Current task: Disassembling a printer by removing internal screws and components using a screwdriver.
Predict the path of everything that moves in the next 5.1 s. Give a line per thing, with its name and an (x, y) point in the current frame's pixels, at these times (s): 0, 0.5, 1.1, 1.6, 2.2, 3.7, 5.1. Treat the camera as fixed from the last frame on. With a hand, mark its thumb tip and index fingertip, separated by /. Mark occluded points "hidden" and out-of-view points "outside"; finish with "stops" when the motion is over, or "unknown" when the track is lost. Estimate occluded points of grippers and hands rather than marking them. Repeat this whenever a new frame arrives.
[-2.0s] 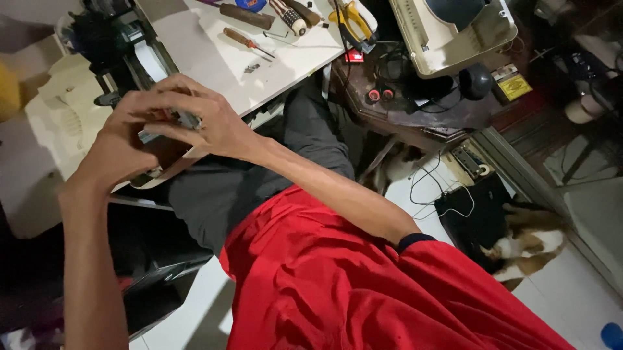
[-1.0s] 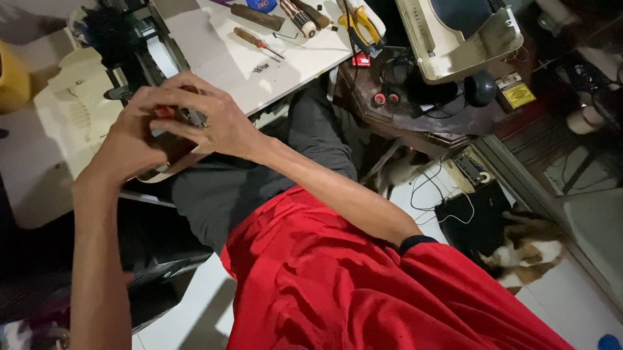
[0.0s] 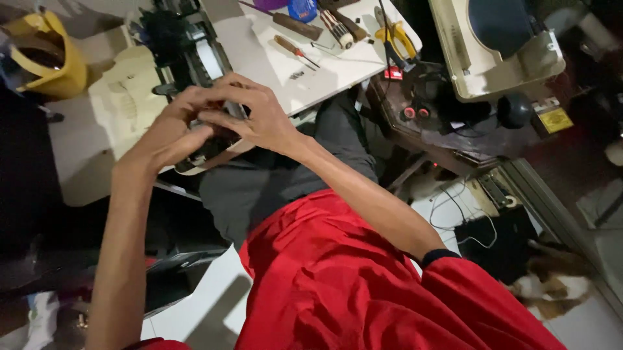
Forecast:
left hand: (210, 132)/(221, 105) (217, 139)/(227, 111) (211, 143)/(221, 96) (206, 140)/(220, 118) (218, 137)/(222, 121) (235, 140)/(234, 110) (232, 135)/(225, 131)
right hand: (208, 113)/(192, 95) (208, 112)/(191, 96) (211, 106)/(192, 94) (213, 115)/(201, 93) (217, 113)/(206, 92) (221, 113)/(207, 89) (216, 116)/(197, 90)

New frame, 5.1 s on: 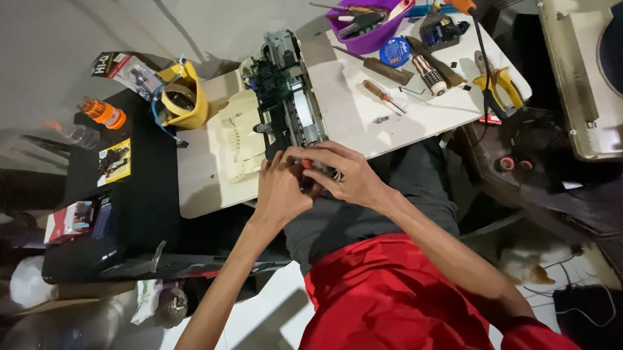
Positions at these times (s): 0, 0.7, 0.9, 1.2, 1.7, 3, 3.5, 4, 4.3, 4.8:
small red-handled screwdriver: (307, 163) (314, 163) (319, 162) (323, 160) (336, 150) (368, 135) (398, 110) (375, 94) (329, 71) (315, 60)
left hand: (314, 179)/(309, 174) (314, 178)/(311, 167) (314, 176)/(313, 169) (309, 175)/(309, 178) (309, 177)/(311, 174) (347, 125)/(346, 119) (266, 151)/(265, 144) (302, 251)/(297, 241) (305, 211)/(303, 199) (306, 189)/(296, 195)
right hand: (304, 169)/(292, 149) (309, 165)/(302, 148) (313, 165)/(309, 146) (318, 164)/(315, 144) (329, 153)/(330, 131) (351, 133)/(351, 131) (388, 113)/(393, 113) (357, 94)/(361, 98) (307, 69)/(316, 76) (295, 58)/(306, 58)

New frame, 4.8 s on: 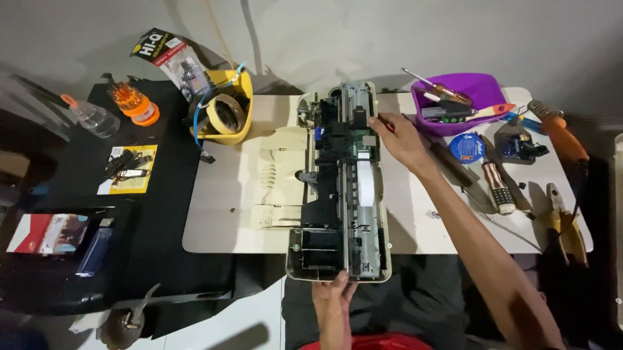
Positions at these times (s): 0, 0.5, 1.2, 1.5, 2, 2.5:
opened beige printer: (334, 180) (320, 199) (326, 205) (356, 209) (365, 214) (365, 216)
small red-handled screwdriver: (387, 124) (388, 119) (395, 202) (437, 231) (470, 269) (469, 270)
left hand: (342, 269)/(317, 259) (294, 306)/(283, 283) (335, 279)/(319, 260) (405, 308)/(378, 284) (304, 274)/(322, 261) (314, 249)/(300, 254)
right hand: (371, 118)/(375, 116) (374, 116)/(373, 104) (371, 192)/(379, 176) (412, 220)/(417, 206) (445, 257)/(442, 249) (445, 257)/(443, 247)

